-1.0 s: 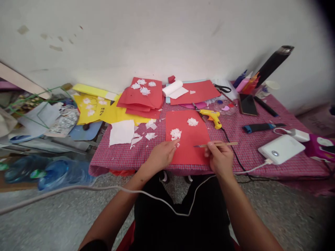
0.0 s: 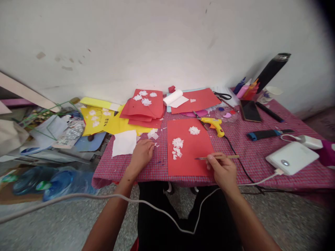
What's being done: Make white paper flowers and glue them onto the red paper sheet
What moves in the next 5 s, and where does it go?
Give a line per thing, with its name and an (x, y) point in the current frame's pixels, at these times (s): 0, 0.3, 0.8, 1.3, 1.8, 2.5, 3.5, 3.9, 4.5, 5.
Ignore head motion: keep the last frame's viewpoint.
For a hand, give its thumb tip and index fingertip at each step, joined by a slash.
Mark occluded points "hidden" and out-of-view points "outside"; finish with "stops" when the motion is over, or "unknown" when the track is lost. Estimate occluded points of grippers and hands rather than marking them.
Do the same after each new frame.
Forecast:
wooden pen-like stick: (218, 158) (218, 159) (198, 174) (201, 169) (203, 171) (202, 177) (202, 173) (214, 167) (216, 161) (215, 162)
small white tissue piece: (156, 144) (155, 146) (171, 161) (176, 167) (178, 172) (181, 178) (183, 178) (176, 168) hidden hidden
left hand: (154, 146)/(156, 146) (154, 146)/(155, 147) (170, 159)/(170, 159) (175, 168)/(176, 163) (178, 172)/(179, 169) (181, 177)/(181, 175) (182, 180)/(184, 178) (175, 169)/(176, 168) (164, 156)/(168, 155) (152, 149)/(153, 148)
right hand: (209, 156)/(207, 160) (210, 157)/(208, 154) (189, 174)/(184, 168) (195, 168)/(191, 165) (196, 169)/(193, 168) (193, 179)/(191, 177) (192, 171)/(195, 176) (205, 164)/(205, 167) (208, 159)/(208, 161) (206, 159)/(206, 163)

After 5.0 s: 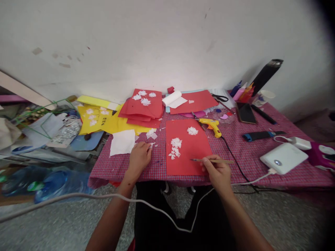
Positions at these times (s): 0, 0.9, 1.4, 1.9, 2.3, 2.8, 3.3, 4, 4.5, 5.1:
wooden pen-like stick: (213, 161) (212, 161) (212, 161) (211, 161) (214, 161) (194, 180) (196, 176) stops
small white tissue piece: (152, 145) (152, 145) (152, 145) (152, 144) (150, 149) (168, 167) (172, 169) (177, 177) stops
left hand: (151, 148)/(152, 148) (151, 149)/(152, 146) (152, 148)/(151, 147) (151, 147)/(151, 149) (149, 147)/(148, 150) (167, 163)/(164, 167) (169, 169)/(171, 161) (177, 175)/(177, 174) (178, 178)/(178, 178) (178, 179)/(178, 179)
right hand: (204, 158)/(204, 162) (204, 158)/(204, 162) (204, 159)/(203, 162) (203, 159)/(203, 163) (207, 158)/(206, 159) (185, 178)/(180, 174) (187, 174)/(184, 170) (189, 172)/(186, 178) (191, 174)/(189, 175) (189, 174)/(188, 177)

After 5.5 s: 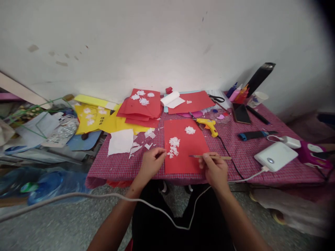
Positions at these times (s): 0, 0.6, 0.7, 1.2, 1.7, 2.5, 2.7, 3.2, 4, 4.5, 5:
wooden pen-like stick: (210, 157) (208, 159) (207, 159) (206, 160) (204, 160) (204, 161) (203, 161) (208, 163) (197, 168) stops
small white tissue piece: hidden hidden hidden hidden (153, 135) (152, 136) (153, 136) (160, 150) (173, 163) (173, 167) (176, 172)
left hand: (166, 154)/(167, 153) (141, 146)/(142, 144) (142, 148)/(144, 146) (146, 145)/(146, 149) (150, 140)/(152, 136) (152, 136)/(149, 138) (152, 136)/(151, 138) (163, 152)/(162, 152) (173, 168)/(177, 164) (174, 167)/(176, 166) (177, 172)/(177, 171)
right hand: (204, 156)/(205, 158) (200, 157)/(199, 161) (200, 157)/(199, 160) (199, 158)/(199, 161) (197, 158)/(196, 162) (197, 159)/(195, 164) (197, 158)/(195, 164) (202, 161)/(200, 156) (190, 167)/(187, 164) (190, 167)/(187, 166) (190, 168)/(186, 174)

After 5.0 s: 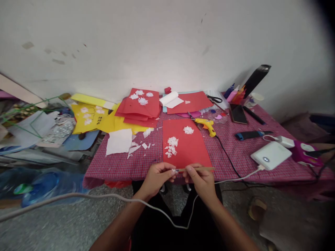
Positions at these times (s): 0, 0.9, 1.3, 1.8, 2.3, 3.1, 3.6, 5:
wooden pen-like stick: (195, 169) (196, 171) (196, 170) (209, 157) (206, 156) (203, 156) (198, 167) (196, 169)
small white tissue piece: (174, 172) (178, 175) (177, 174) (168, 155) hidden hidden hidden hidden
small white tissue piece: hidden hidden hidden hidden hidden (152, 128) (163, 154) (175, 172)
left hand: (176, 172)/(176, 170) (178, 177)/(180, 177) (178, 175)/(178, 174) (168, 158)/(168, 157) (151, 144)/(154, 141) (150, 128)/(151, 131) (164, 154)/(162, 155) (175, 172)/(176, 170)
right hand: (188, 167)/(185, 173) (188, 173)/(187, 174) (188, 168)/(186, 167) (202, 155)/(200, 157) (200, 153)/(198, 155) (197, 154)/(195, 156) (192, 166)/(189, 161) (189, 167)/(187, 165)

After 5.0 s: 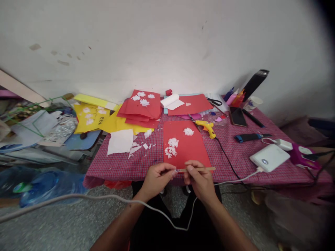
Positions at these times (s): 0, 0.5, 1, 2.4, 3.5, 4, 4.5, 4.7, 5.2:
wooden pen-like stick: (196, 169) (195, 171) (194, 167) (205, 157) (204, 157) (207, 157) (192, 176) stops
small white tissue piece: hidden hidden hidden (148, 134) (148, 133) (147, 134) (166, 164) stops
left hand: (176, 172)/(176, 170) (176, 174)/(178, 173) (175, 173)/(178, 172) (144, 135)/(146, 135) (146, 137)/(145, 140) (145, 138)/(144, 141) (164, 160)/(162, 164) (164, 162)/(163, 165) (166, 167)/(165, 165)
right hand: (189, 167)/(187, 166) (189, 168)/(188, 171) (190, 166)/(189, 169) (200, 154)/(199, 157) (199, 155)/(199, 158) (203, 155)/(202, 157) (184, 176)/(182, 172) stops

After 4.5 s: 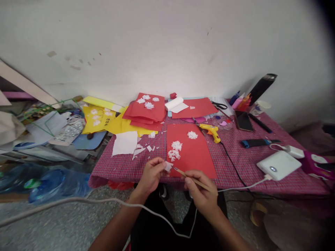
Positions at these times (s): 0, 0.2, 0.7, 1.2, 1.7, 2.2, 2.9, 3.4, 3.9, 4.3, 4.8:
wooden pen-like stick: (195, 181) (192, 180) (192, 180) (193, 181) (192, 181) (192, 180) (195, 174) (195, 174) (196, 174) (199, 176) (201, 173)
small white tissue piece: (169, 167) (168, 168) (171, 166) (171, 168) (170, 167) (170, 167) (174, 175) (176, 177) (178, 178) (179, 178) (180, 175)
left hand: (167, 163)/(165, 166) (168, 164)/(166, 168) (169, 170)/(168, 168) (171, 168)/(170, 168) (170, 167)/(171, 168) (170, 168)/(171, 170) (175, 175)/(173, 175) (176, 178)/(175, 177) (178, 180)/(177, 180) (179, 180)/(177, 181) (179, 178)/(176, 176)
right hand: (187, 180)/(185, 176) (185, 181)/(183, 177) (185, 180)/(183, 175) (186, 181)/(183, 178) (186, 181)/(183, 178) (185, 179)/(183, 176) (187, 174)/(186, 173) (187, 175)/(186, 175) (189, 172)/(188, 175) (191, 172)/(190, 177) (195, 170)/(195, 174)

